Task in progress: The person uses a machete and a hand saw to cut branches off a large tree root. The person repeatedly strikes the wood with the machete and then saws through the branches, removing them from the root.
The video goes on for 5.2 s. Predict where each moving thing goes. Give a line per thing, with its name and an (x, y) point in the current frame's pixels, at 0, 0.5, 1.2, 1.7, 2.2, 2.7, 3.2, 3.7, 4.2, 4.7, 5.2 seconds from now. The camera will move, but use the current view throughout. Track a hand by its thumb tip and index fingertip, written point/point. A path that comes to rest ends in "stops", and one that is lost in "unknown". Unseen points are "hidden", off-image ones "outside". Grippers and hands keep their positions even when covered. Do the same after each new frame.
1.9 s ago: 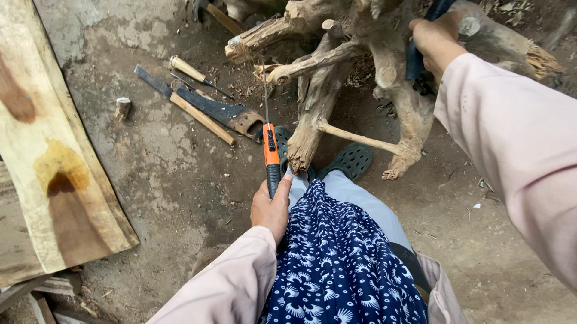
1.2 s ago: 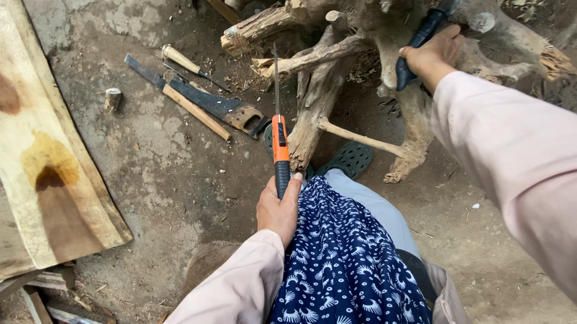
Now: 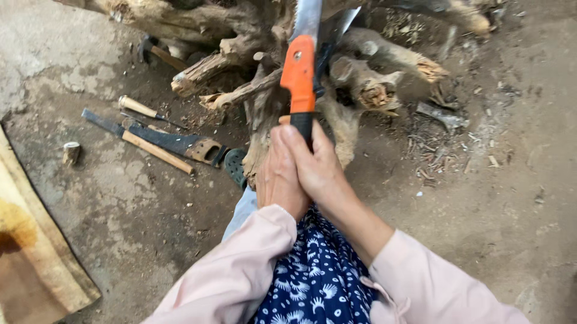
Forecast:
pruning saw with orange and black handle: (300, 63) (401, 8) (393, 40) (359, 57) (363, 19) (358, 5) (351, 39) (349, 80) (361, 45) (378, 16) (386, 33)
left hand: (305, 150)/(289, 130) (337, 169)/(329, 123) (306, 198)/(300, 198) (301, 203)/(299, 195) (301, 201)/(298, 194) (292, 210)/(290, 202) (284, 213)/(282, 203) (272, 217)/(271, 208) (266, 217)/(266, 207) (263, 212)/(263, 203) (261, 214)/(261, 204)
right hand: (289, 130)/(284, 124) (388, 44)/(377, 56) (396, 91)/(378, 100) (366, 94)/(353, 108) (363, 71)/(352, 93) (352, 54)/(336, 73) (343, 86)/(331, 102) (348, 102)/(335, 115) (357, 81)/(344, 105) (385, 73)/(373, 88) (394, 92)/(387, 110)

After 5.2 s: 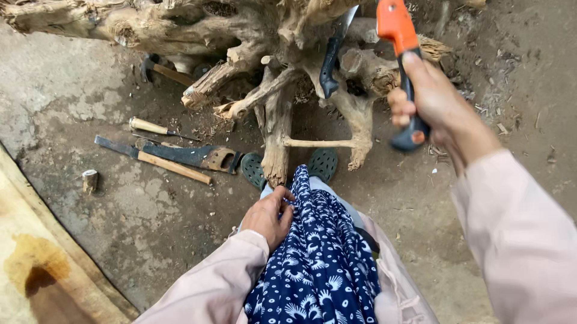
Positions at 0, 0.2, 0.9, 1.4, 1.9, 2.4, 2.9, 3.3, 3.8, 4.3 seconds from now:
pruning saw with orange and black handle: (394, 17) (407, 62) (377, 29) (367, 55) (374, 13) outside (378, 7) (376, 1) (370, 39) (376, 10)
left hand: (290, 210)/(289, 200) (290, 216)/(289, 205) (283, 216)/(273, 219) (281, 224)/(270, 227) (277, 219)/(267, 224) (277, 216)/(269, 219) (274, 220)/(265, 224) (275, 218)/(267, 221) (274, 215)/(265, 219) (274, 214)/(266, 216)
right hand: (409, 73)/(402, 91) (415, 94)/(408, 109) (379, 70)/(364, 97) (370, 81)/(353, 102) (372, 39)/(349, 66) (374, 17)/(347, 50) (381, 44)/(357, 67) (376, 39)/(350, 74) (373, 55)/(350, 74) (380, 37)/(353, 62)

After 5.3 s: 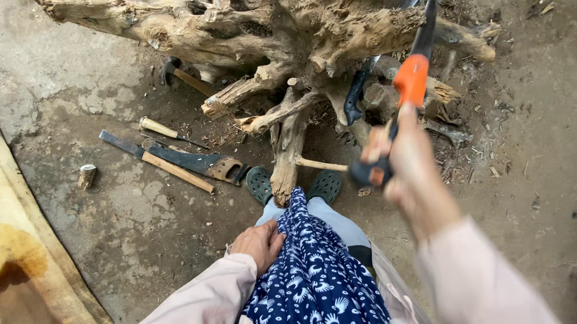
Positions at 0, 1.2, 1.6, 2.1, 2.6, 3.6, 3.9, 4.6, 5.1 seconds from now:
pruning saw with orange and black handle: (412, 76) (407, 91) (407, 85) (404, 88) (415, 44) (402, 88) (414, 51) (413, 58) (416, 46)
right hand: (413, 104)/(390, 116) (408, 114)/(386, 130) (407, 100)/(383, 121) (404, 107)/(384, 128) (408, 73)/(386, 90) (404, 102)/(380, 115) (408, 80)/(385, 98) (408, 95)/(389, 116) (411, 80)/(388, 93)

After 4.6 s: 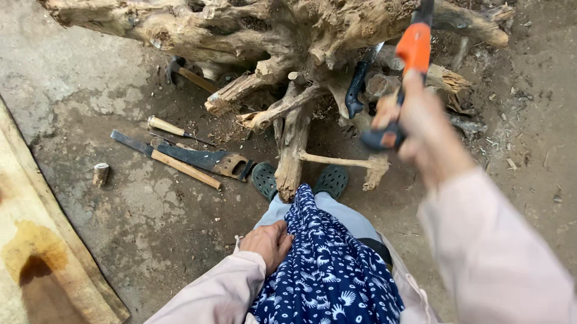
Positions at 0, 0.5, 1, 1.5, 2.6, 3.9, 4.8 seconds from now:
pruning saw with orange and black handle: (416, 43) (418, 30) (411, 63) (409, 92) (416, 30) (409, 40) (448, 69)
left hand: (290, 236)/(281, 236) (289, 235)/(281, 235) (294, 236)/(285, 237) (306, 239)/(296, 239) (323, 238)/(314, 238) (334, 237)/(325, 237) (321, 243)/(311, 246)
right hand: (411, 83)/(392, 106) (413, 66)/(390, 82) (409, 96)/(392, 113) (411, 120)/(397, 131) (423, 72)/(411, 79) (411, 67)/(396, 85) (478, 108)/(453, 119)

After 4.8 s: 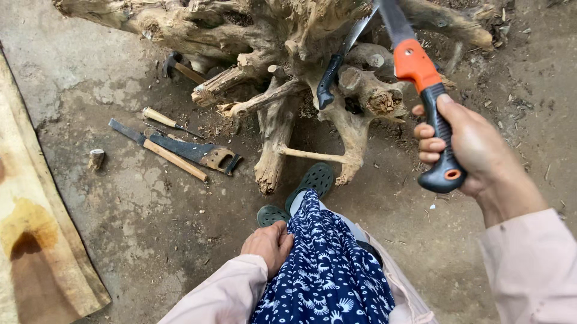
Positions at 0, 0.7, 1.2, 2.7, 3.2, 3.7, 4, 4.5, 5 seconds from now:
pruning saw with orange and black handle: (412, 60) outside outside (373, 2) outside outside (356, 3) outside outside
left hand: (291, 236)/(282, 239) (271, 233)/(263, 234) (257, 224)/(249, 228) (288, 178)/(293, 181) (260, 191)/(263, 191) (292, 181)/(296, 181) (315, 174)/(317, 174) (285, 175)/(288, 176) (276, 181)/(278, 193)
right hand: (442, 100)/(419, 112) (411, 18)/(393, 34) (379, 3)/(376, 24) (387, 23)/(388, 46) (379, 24)/(381, 46) (375, 27)/(381, 47) (370, 22)/(379, 42) (361, 18)/(367, 36) (352, 5)/(359, 27)

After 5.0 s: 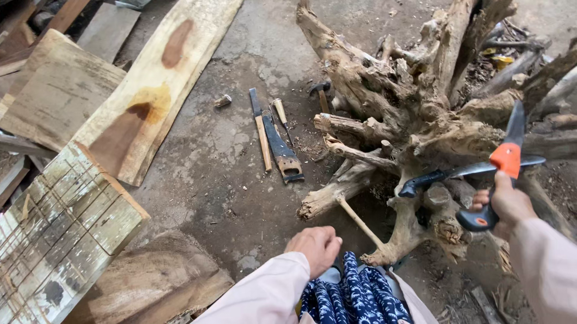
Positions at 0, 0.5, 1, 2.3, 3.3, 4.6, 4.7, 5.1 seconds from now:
pruning saw with orange and black handle: (508, 157) (510, 157) (510, 165) (509, 159) (510, 185) (511, 190) (504, 210) (502, 217)
left hand: (339, 238)/(331, 246) (342, 227)/(330, 232) (349, 253)/(339, 256) (362, 254)/(362, 254) (373, 275)/(367, 276) (375, 287)/(365, 287) (375, 288)/(364, 288) (378, 291)/(367, 291)
right hand: (495, 176)/(488, 194) (499, 169)/(488, 188) (504, 181)/(494, 196) (515, 166)/(501, 183) (506, 206)/(495, 220) (499, 212)/(484, 230) (497, 226)/(486, 238) (497, 233)/(483, 245)

